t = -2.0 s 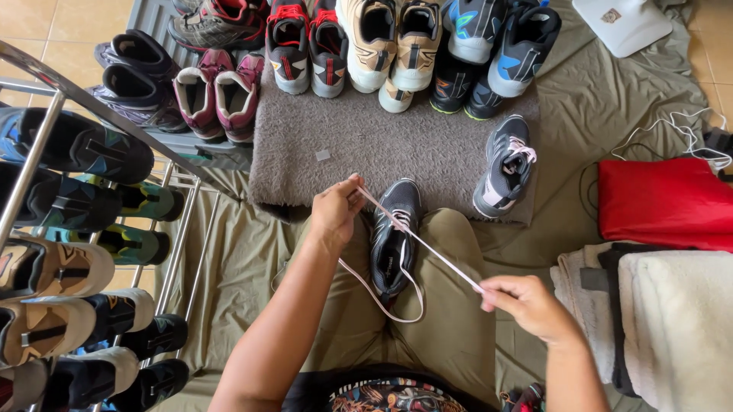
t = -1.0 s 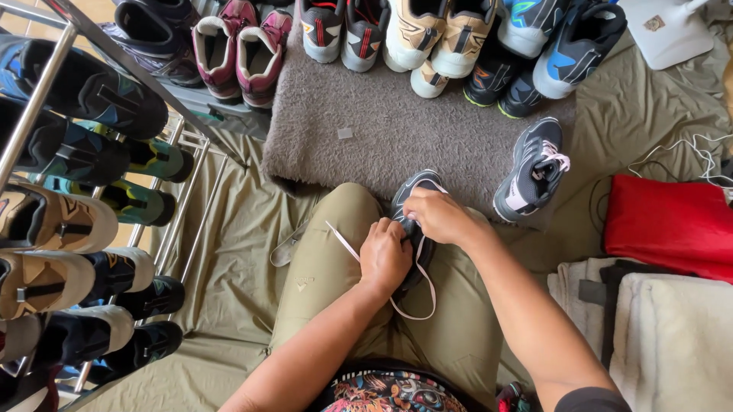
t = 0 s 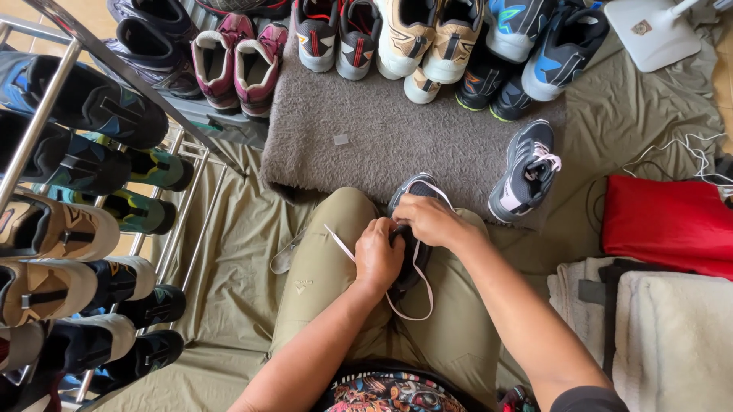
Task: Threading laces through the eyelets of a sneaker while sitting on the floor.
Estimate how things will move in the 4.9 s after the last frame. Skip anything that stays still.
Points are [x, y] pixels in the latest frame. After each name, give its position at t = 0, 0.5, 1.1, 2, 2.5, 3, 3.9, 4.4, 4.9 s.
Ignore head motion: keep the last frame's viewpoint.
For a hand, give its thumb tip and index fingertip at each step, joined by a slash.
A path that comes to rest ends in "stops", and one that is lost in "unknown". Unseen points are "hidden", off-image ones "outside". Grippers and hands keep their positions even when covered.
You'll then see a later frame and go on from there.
pale pink shoelace: [416, 246] [415, 239] [420, 228] [436, 239] [424, 230] stops
left hand: [400, 241]/[393, 233] [399, 239]/[398, 228] [395, 239]/[394, 232] [458, 237]/[466, 224] [349, 160]/[350, 166] [422, 244]/[418, 248] [428, 236]/[419, 240] [427, 240]/[420, 239] [430, 240]/[424, 220]
right hand: [397, 221]/[404, 226] [414, 221]/[409, 222] [490, 231]/[480, 216] [458, 232]/[453, 238] [428, 247]/[433, 239] [432, 246]/[432, 238] [438, 250]/[433, 238] [421, 251]/[428, 237] [446, 230]/[441, 230]

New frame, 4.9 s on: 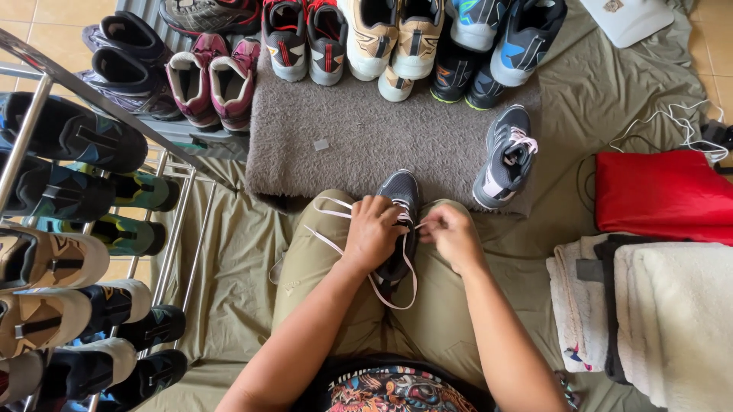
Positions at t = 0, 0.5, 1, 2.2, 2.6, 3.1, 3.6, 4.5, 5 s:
pale pink shoelace: [404, 224] [410, 226] [404, 223] [390, 228] [400, 237] [396, 227] [391, 212] stops
left hand: [411, 231]/[403, 212] [388, 242]/[377, 196] [386, 231]/[376, 226] [375, 236]/[371, 231] [420, 329]/[423, 318] [383, 243]/[385, 233] [368, 230]/[367, 199] [373, 231]/[372, 196] [373, 232]/[372, 192]
right hand: [429, 219]/[424, 220] [637, 232]/[660, 235] [512, 225]/[517, 219] [365, 268]/[372, 268] [510, 313]/[505, 319] [564, 267]/[561, 259] [385, 223]/[385, 221] stops

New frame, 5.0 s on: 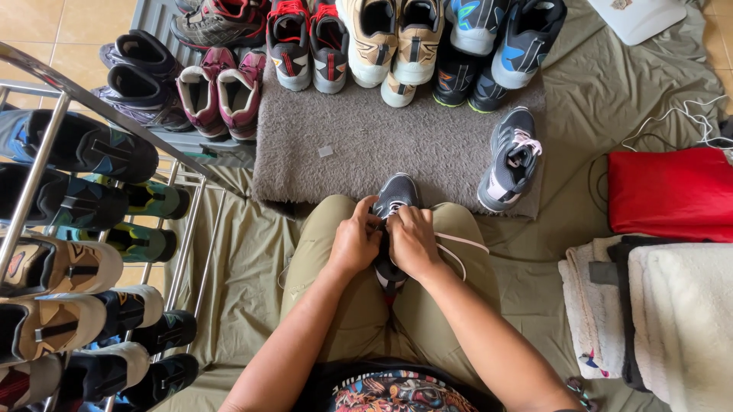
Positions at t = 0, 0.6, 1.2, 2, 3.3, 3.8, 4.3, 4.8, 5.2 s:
pale pink shoelace: [396, 214] [393, 214] [384, 223] [399, 222] [393, 218] stops
left hand: [378, 237]/[375, 198] [365, 219]/[363, 191] [84, 221]/[54, 226] [382, 241]/[386, 227] [389, 267]/[394, 259] [387, 242]/[386, 231] [385, 237]/[387, 227] [382, 233]/[382, 224] [383, 233]/[381, 224]
right hand: [387, 227]/[392, 228] [384, 230]/[391, 228] [402, 240]/[401, 225] [399, 244]/[402, 244] [407, 237]/[407, 227] [408, 237]/[403, 226] [394, 237]/[395, 231] [414, 220]/[415, 214] [397, 220]/[393, 219]

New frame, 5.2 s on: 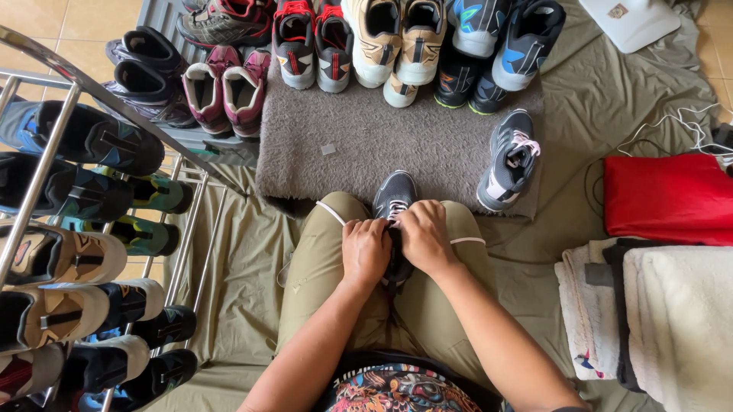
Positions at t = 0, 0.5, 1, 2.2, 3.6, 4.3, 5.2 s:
left hand: [388, 233]/[386, 224] [388, 233]/[386, 225] [388, 234]/[387, 223] [388, 235]/[386, 223] [390, 224]/[388, 227] [407, 218]/[398, 228] [345, 173]/[346, 183]
right hand: [402, 220]/[398, 219] [404, 222]/[403, 216] [418, 214]/[417, 221] [396, 230]/[404, 217] [398, 234]/[402, 237] [405, 203]/[398, 205] [389, 234]/[386, 227]

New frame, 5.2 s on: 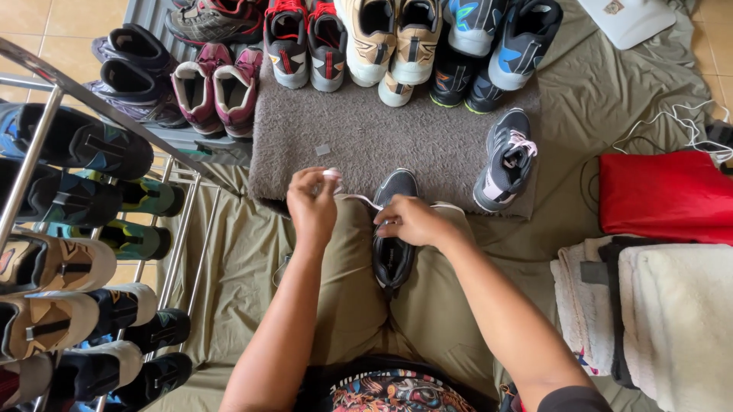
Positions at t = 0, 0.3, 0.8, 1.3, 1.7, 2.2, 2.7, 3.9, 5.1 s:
dark gray sneaker: [394, 230] [395, 233] [394, 234] [392, 228] [406, 233] [408, 235] [406, 235] [400, 232] [402, 229]
pale pink shoelace: [380, 213] [393, 208] [390, 218] [393, 214] [404, 236] [402, 235] [394, 239] [389, 235] [408, 242]
left hand: [337, 175]/[337, 185] [394, 202]/[394, 203] [398, 237]/[387, 237] [400, 227]/[373, 210] [392, 268]/[387, 246] [405, 272]/[392, 255] [402, 270]/[390, 251] [398, 261]/[378, 245] [399, 262]/[390, 243]
right hand: [382, 236]/[379, 228] [387, 223]/[386, 223] [399, 210]/[393, 206] [399, 213]/[395, 210] [414, 225]/[411, 227] [408, 242]/[405, 222] [396, 244]/[385, 229] [397, 253]/[406, 250] [505, 255]/[511, 257]

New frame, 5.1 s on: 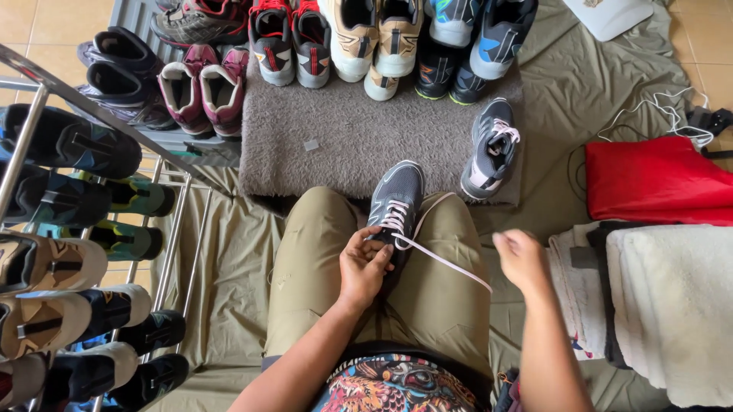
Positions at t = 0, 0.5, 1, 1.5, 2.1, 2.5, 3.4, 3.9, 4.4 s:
pale pink shoelace: [401, 232] [408, 231] [407, 229] [405, 226] [402, 220] [399, 216] [401, 215] [401, 220] [409, 226]
right hand: [495, 241]/[502, 242] [473, 197]/[472, 195] unknown

